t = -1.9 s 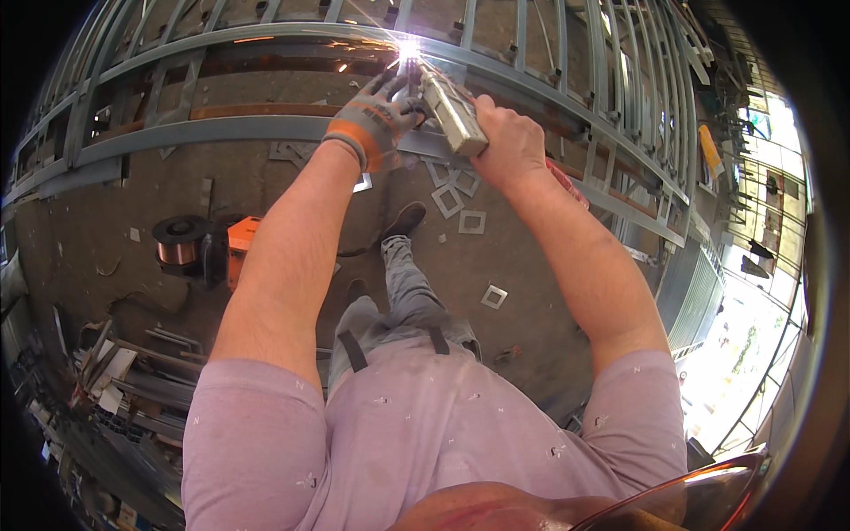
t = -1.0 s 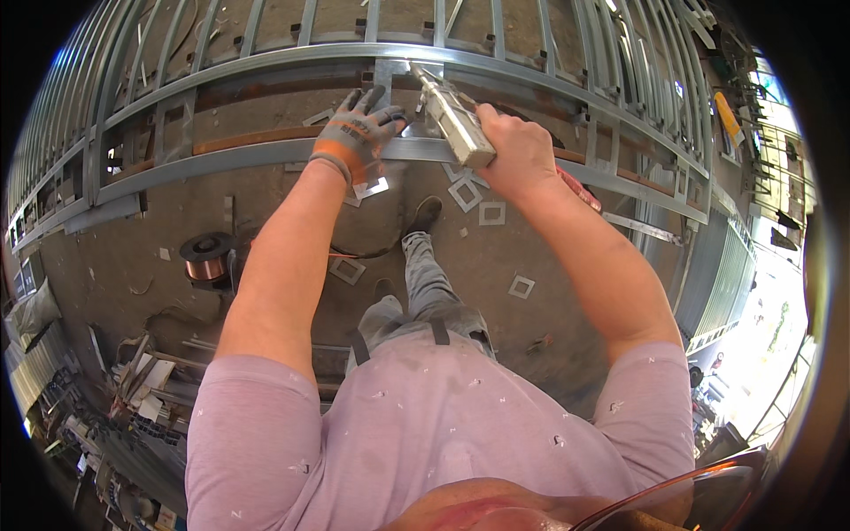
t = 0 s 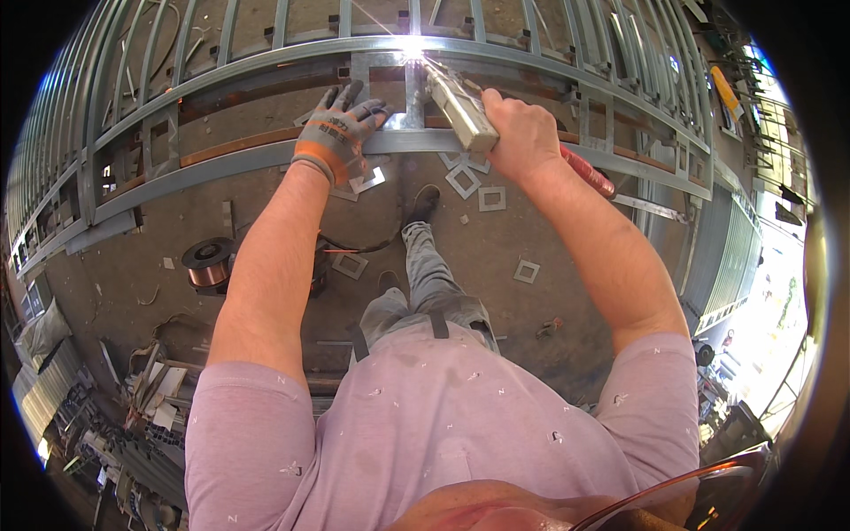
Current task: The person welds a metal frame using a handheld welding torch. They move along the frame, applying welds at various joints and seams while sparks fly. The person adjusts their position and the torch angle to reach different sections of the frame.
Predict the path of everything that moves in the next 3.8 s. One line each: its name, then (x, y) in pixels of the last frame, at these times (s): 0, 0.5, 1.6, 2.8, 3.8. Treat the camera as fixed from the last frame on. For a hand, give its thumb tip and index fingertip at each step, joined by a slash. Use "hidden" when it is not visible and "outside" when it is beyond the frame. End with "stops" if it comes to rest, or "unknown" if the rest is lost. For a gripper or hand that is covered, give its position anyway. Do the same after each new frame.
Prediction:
silver handheld welding torch: (462, 112) (463, 111) (482, 108) (493, 89) (491, 101)
left hand: (362, 153)/(385, 107) (377, 153)/(385, 107) (370, 151)/(383, 111) (279, 125)/(261, 113) (278, 128)/(264, 115)
right hand: (485, 132)/(493, 110) (495, 132)/(496, 111) (510, 135)/(511, 109) (531, 115)/(501, 104) (531, 122)/(500, 110)

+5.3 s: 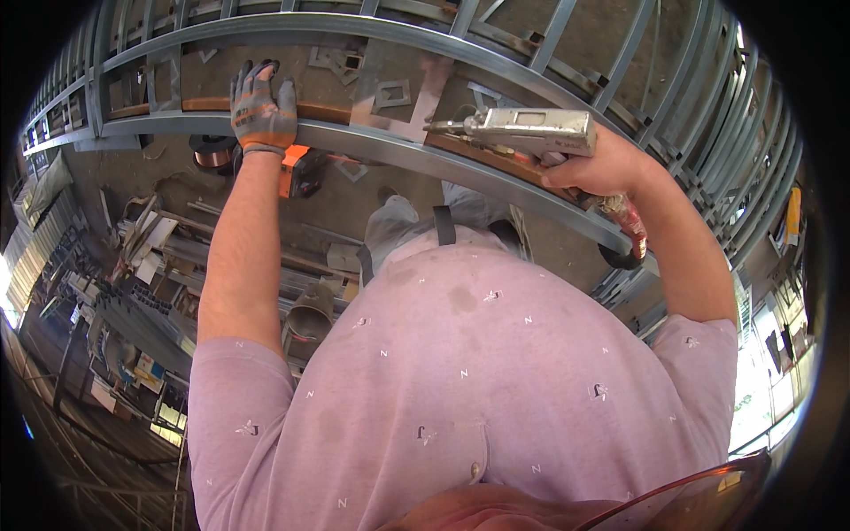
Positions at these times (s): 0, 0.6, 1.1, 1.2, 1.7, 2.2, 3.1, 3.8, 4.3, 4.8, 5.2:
silver handheld welding torch: (529, 131) (448, 110) (445, 112) (445, 113) (446, 113) (449, 114) (465, 117) (606, 323) (645, 270) (651, 237) (649, 236)
left hand: (288, 81)/(275, 66) (291, 82)/(278, 65) (292, 83)/(278, 66) (292, 83)/(279, 66) (292, 82)/(279, 65) (292, 83)/(279, 65) (288, 77)/(275, 63) (286, 56)/(271, 42) (569, 202)/(603, 172) (563, 195)/(603, 164) (557, 187)/(603, 161)
right hand: (544, 180)/(524, 146) (469, 158)/(454, 132) (470, 163)/(451, 127) (471, 163)/(452, 129) (472, 158)/(459, 132) (476, 162)/(458, 129) (489, 166)/(474, 131) (596, 326)/(604, 320) (643, 284)/(653, 276) (648, 256)/(662, 244) (651, 251)/(661, 243)

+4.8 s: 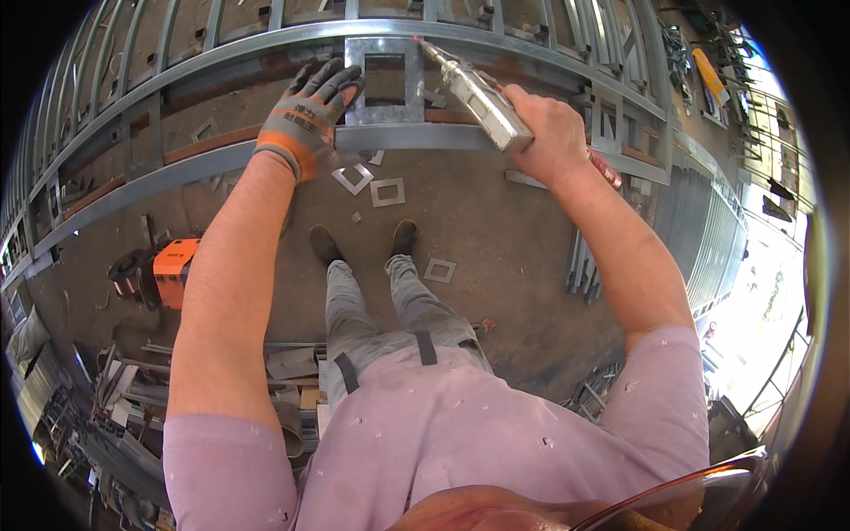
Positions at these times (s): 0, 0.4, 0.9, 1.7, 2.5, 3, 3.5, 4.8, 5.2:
silver handheld welding torch: (486, 106) (482, 106) (480, 106) (486, 105) (492, 113) (419, 93) (416, 93) (429, 95) (430, 98)
left hand: (350, 145)/(359, 79) (340, 142)/(357, 77) (349, 142)/(357, 76) (346, 144)/(355, 76) (332, 139)/(360, 77) (350, 144)/(354, 82) (334, 141)/(355, 83) (339, 132)/(356, 83) (355, 144)/(355, 83)
right hand: (509, 133)/(506, 100) (506, 124)/(504, 100) (503, 120)/(506, 102) (509, 122)/(513, 102) (509, 133)/(510, 106) (452, 115)/(451, 91) (446, 114)/(446, 90) (454, 114)/(454, 87) (457, 113)/(457, 89)

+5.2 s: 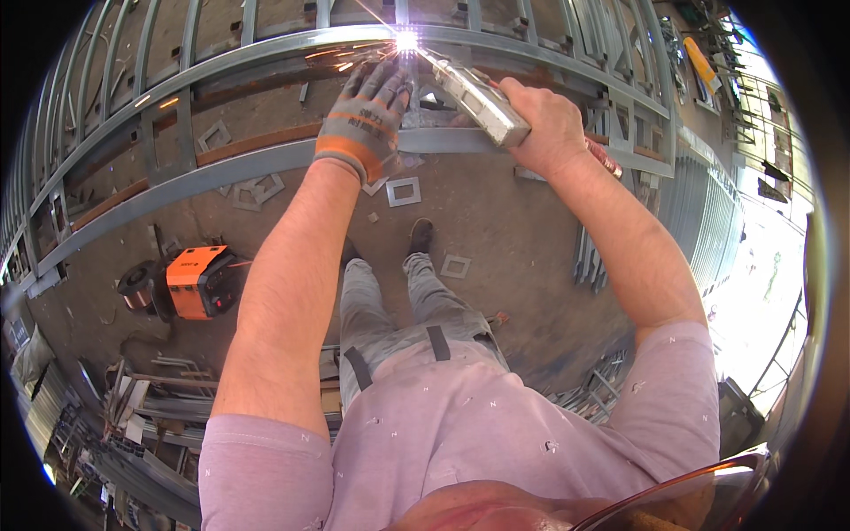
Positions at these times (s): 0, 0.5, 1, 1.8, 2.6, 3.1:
silver handheld welding torch: (481, 105) (502, 105) (558, 95) (529, 100) (532, 101) (537, 99)
left hand: (401, 146)/(401, 86) (400, 149)/(396, 89) (378, 155)/(385, 98) (369, 170)/(382, 111) (363, 159)/(376, 114) (364, 155)/(377, 115)
right hand: (505, 120)/(506, 98) (528, 131)/(520, 97) (591, 126)/(565, 104) (568, 123)/(535, 112) (571, 124)/(540, 112) (576, 122)/(546, 113)

